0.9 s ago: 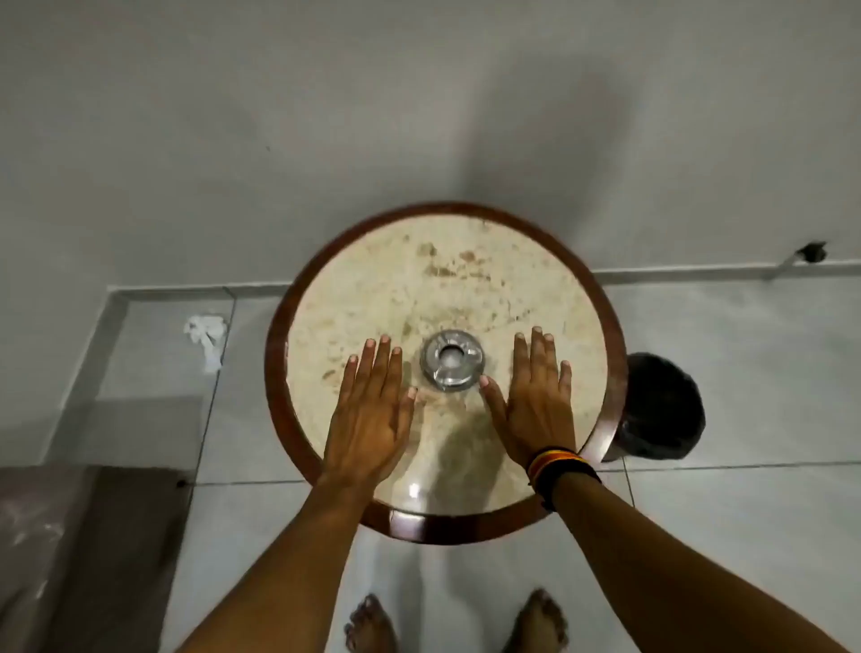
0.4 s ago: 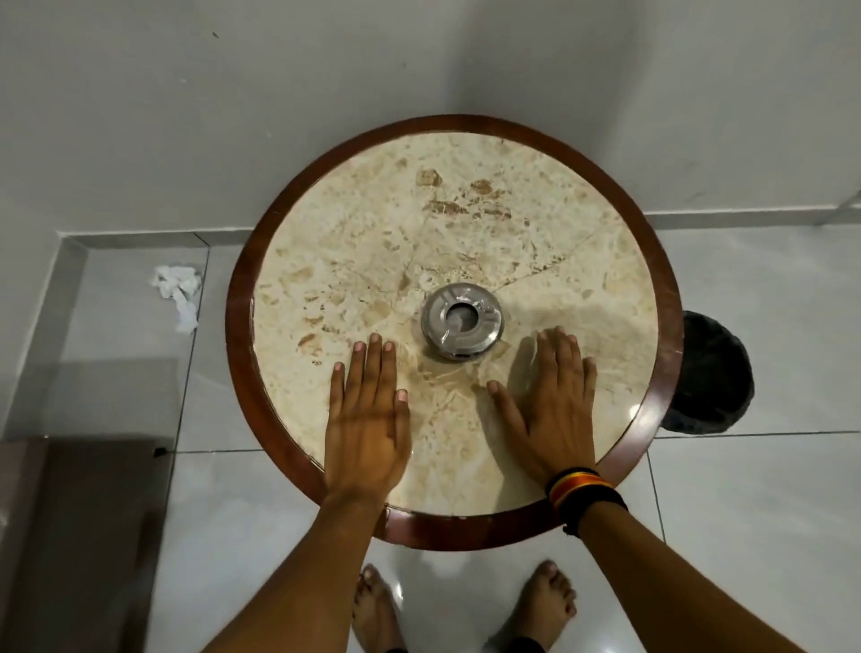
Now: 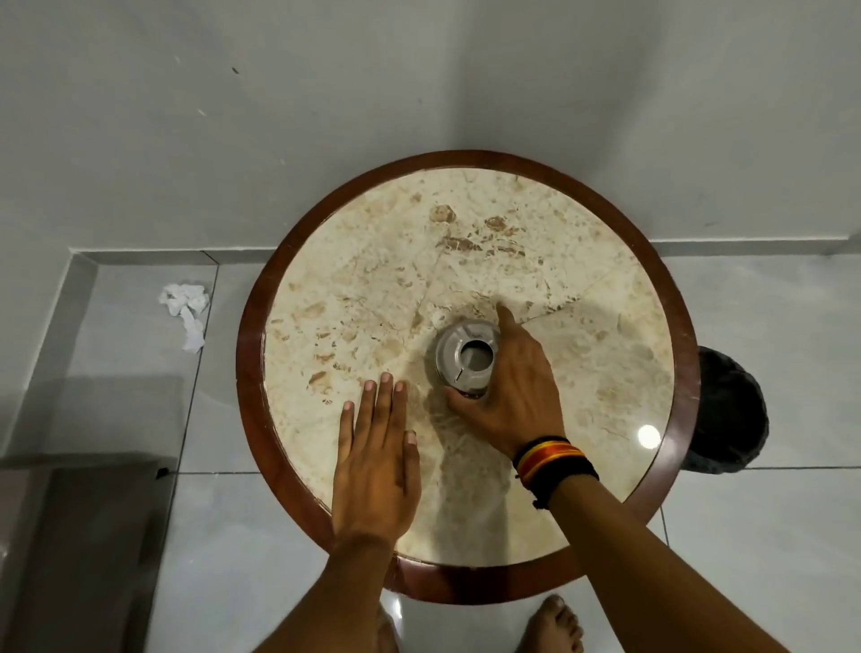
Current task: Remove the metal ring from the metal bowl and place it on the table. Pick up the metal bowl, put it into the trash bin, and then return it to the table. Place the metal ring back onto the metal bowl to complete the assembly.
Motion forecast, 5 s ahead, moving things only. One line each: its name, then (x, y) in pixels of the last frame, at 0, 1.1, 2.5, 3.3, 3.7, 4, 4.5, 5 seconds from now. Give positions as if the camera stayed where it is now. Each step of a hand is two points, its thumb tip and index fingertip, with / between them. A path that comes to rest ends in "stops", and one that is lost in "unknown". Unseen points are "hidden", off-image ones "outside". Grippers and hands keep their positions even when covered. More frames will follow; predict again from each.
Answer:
metal ring lid: (474, 355) (474, 256) (474, 256) (474, 256) (474, 256) (461, 251) (465, 268) (464, 263)
shallow metal bowl: (460, 358) (477, 362) (709, 422) (466, 362) (466, 373) stops
right hand: (440, 384)/(504, 301) (486, 431)/(481, 401) (718, 445)/(713, 439) (496, 419)/(493, 399) (477, 324)/(508, 289) (433, 274)/(483, 216) (440, 289)/(487, 228) (435, 296)/(472, 238)

